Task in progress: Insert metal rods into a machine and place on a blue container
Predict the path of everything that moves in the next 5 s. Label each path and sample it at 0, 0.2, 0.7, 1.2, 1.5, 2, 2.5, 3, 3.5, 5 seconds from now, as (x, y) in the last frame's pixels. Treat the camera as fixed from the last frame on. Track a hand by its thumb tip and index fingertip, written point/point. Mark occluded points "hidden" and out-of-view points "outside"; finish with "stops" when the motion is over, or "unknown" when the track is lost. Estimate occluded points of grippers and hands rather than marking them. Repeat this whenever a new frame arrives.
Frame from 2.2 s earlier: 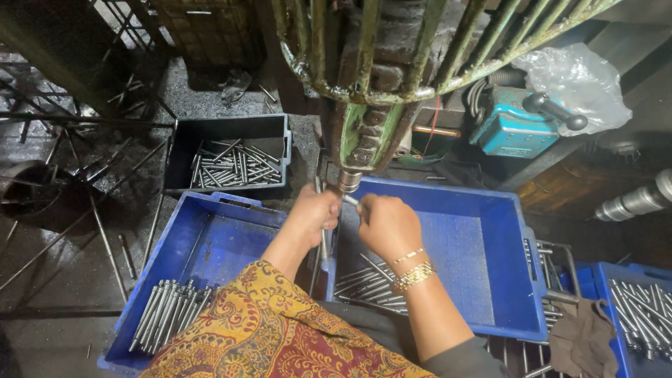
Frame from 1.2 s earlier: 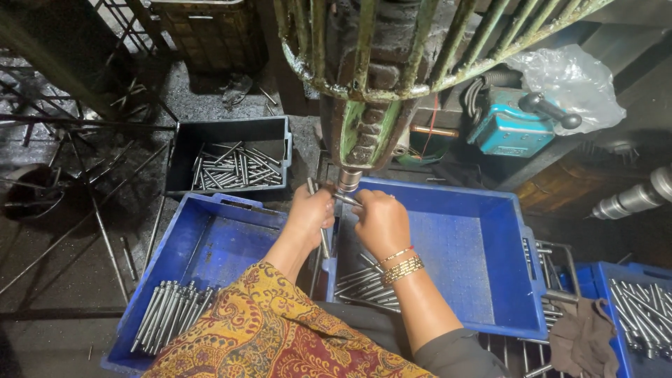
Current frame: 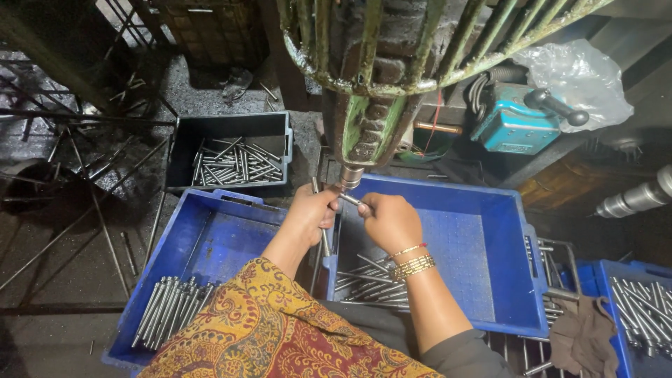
steel rod with flared end: (357, 204) (358, 202) (359, 203) (359, 198) (356, 200) (360, 196) (368, 208) (376, 221) (385, 234) (385, 234)
steel rod with flared end: (321, 217) (323, 216) (324, 215) (326, 213) (321, 214) (323, 210) (338, 217) (353, 201) stops
left hand: (344, 182)/(338, 201) (345, 184)/(336, 200) (341, 187)/(339, 197) (342, 181)/(342, 190) (337, 181)/(340, 189) (334, 173)/(339, 182) (322, 186)/(327, 193) (342, 183)/(339, 192) (342, 183)/(338, 189) (337, 178)/(346, 187)
right hand: (361, 208)/(361, 209) (364, 210)/(365, 208) (358, 213)/(360, 205) (360, 209)/(364, 205) (359, 210)/(363, 203) (361, 206)/(365, 204) (349, 208)/(344, 200) (361, 206)/(361, 208) (365, 209)/(368, 210) (364, 209)/(367, 205)

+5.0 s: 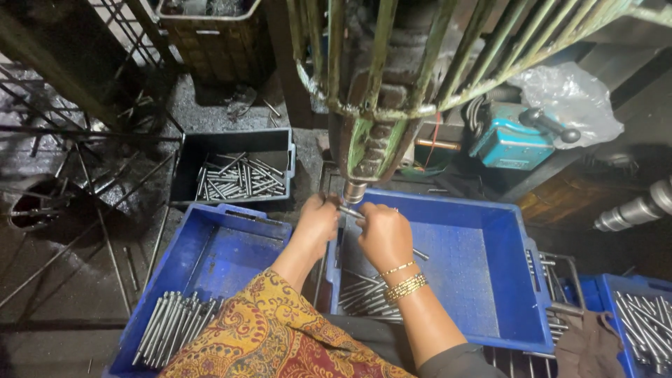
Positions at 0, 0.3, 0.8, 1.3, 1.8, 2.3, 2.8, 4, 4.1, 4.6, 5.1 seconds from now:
small bunch of steel rods: hidden hidden hidden (250, 276) (269, 272) (273, 278) (185, 319) hidden hidden hidden hidden
left hand: (335, 194)/(344, 202) (336, 190)/(346, 196) (317, 194)/(315, 193) (190, 252)/(188, 250) (262, 294)/(253, 274) (255, 288)/(262, 284) (173, 326)/(194, 326) (195, 345)/(154, 312) (203, 355)/(150, 319) (204, 354)/(175, 317) (200, 340)/(166, 327)
right hand: (361, 224)/(364, 220) (364, 220)/(369, 218) (377, 258)/(377, 258) (358, 285)/(352, 291) (367, 277)/(350, 280) (369, 272)/(365, 261) (366, 274)/(363, 262) (361, 267)/(359, 255) stops

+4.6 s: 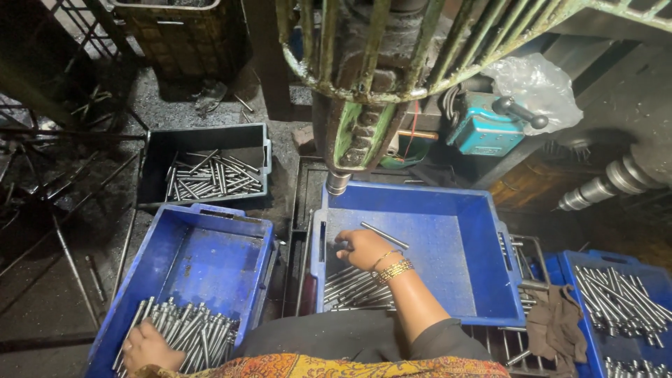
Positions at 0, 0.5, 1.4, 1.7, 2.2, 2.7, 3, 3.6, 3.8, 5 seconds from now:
bundle of steel rods: (158, 328) (157, 327) (157, 325) (115, 338) (223, 254) (229, 272) (238, 281) (272, 305) (294, 305) (302, 247)
left hand: (181, 357)/(146, 321) (176, 342)/(137, 331) (176, 337)/(144, 312) (134, 323)/(99, 316) (259, 245)/(190, 196) (264, 268)/(167, 213) (272, 287)/(183, 229) (291, 263)/(241, 274) (307, 303)/(250, 271) (325, 227)/(300, 227)
right hand: (340, 253)/(336, 243) (339, 254)/(336, 243) (336, 254)/(333, 242) (332, 249)/(336, 247) (277, 235)/(267, 240) (311, 233)/(271, 240) (294, 246)/(291, 253) (281, 241)/(268, 267) (281, 245)/(285, 266) (328, 229)/(323, 224)

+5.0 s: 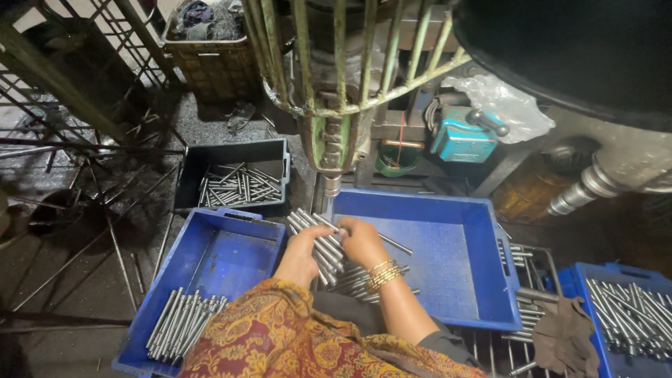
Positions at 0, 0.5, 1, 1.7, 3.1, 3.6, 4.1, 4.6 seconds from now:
bundle of steel rods: (317, 247) (309, 219) (307, 218) (316, 218) (312, 215) (308, 214) (312, 213) (323, 227)
steel rod with flared end: (331, 225) (339, 217) (337, 215) (342, 215) (346, 215) (343, 212) (347, 209) hidden
left hand: (338, 228)/(317, 229) (331, 211)/(314, 206) (325, 209)/(310, 202) (321, 212)/(307, 208) (328, 201)/(311, 205) (322, 205)/(305, 207) (335, 197)/(317, 196) (339, 219)/(312, 216)
right hand: (340, 230)/(337, 226) (345, 219)/(348, 230) (344, 220)/(348, 232) (354, 222)/(355, 231) (350, 224)/(354, 221) (352, 222)/(358, 224) (357, 219)/(362, 220) (340, 221)/(340, 215)

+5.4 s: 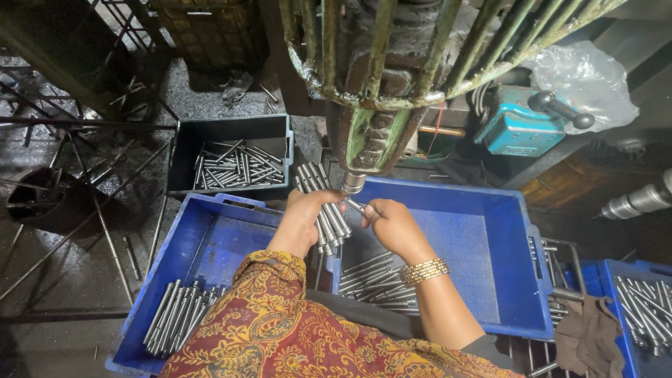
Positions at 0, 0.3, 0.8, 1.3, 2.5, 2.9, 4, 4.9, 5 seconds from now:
left hand: (347, 198)/(330, 193) (347, 194)/(333, 188) (342, 195)/(332, 193) (342, 194)/(328, 194) (337, 189)/(319, 191) (340, 187)/(325, 187) (354, 210)/(339, 205) (342, 200)/(328, 199) (345, 199)/(328, 198)
right hand: (369, 205)/(363, 225) (370, 203)/(365, 222) (362, 212)/(367, 208) (360, 213)/(362, 208) (362, 214)/(364, 208) (367, 211)/(371, 211) (357, 218)/(353, 210) (368, 217)/(369, 220) (370, 216)/(371, 217)

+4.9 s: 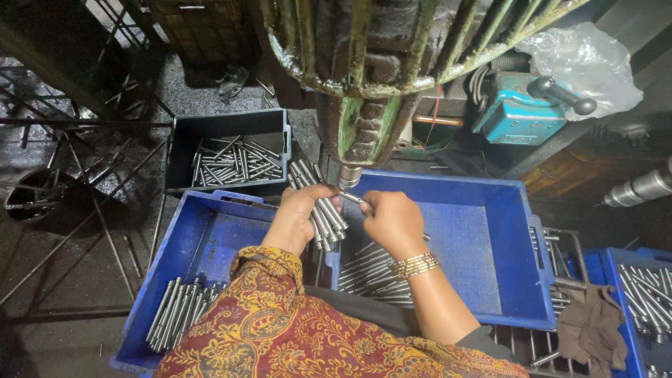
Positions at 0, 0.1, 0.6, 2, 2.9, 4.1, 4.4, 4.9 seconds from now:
steel rod with flared end: (426, 236) (426, 236) (426, 236) (426, 236) (426, 236) (426, 236) (397, 227) hidden
bundle of steel rods: (317, 204) (319, 202) (317, 202) (312, 201) (314, 208) (311, 212) (310, 210) (331, 218)
left hand: (337, 191)/(323, 190) (340, 189)/(323, 189) (339, 187)/(315, 191) (333, 187)/(316, 187) (329, 202)/(311, 199) (332, 207)/(313, 199) (330, 203)/(314, 193) (348, 214)/(334, 202)
right hand: (363, 207)/(364, 209) (364, 206)/(366, 206) (358, 208)/(361, 202) (358, 208)/(362, 199) (385, 234)/(385, 232) (385, 242)/(392, 247) (399, 241)/(401, 247) (349, 208)/(345, 200)

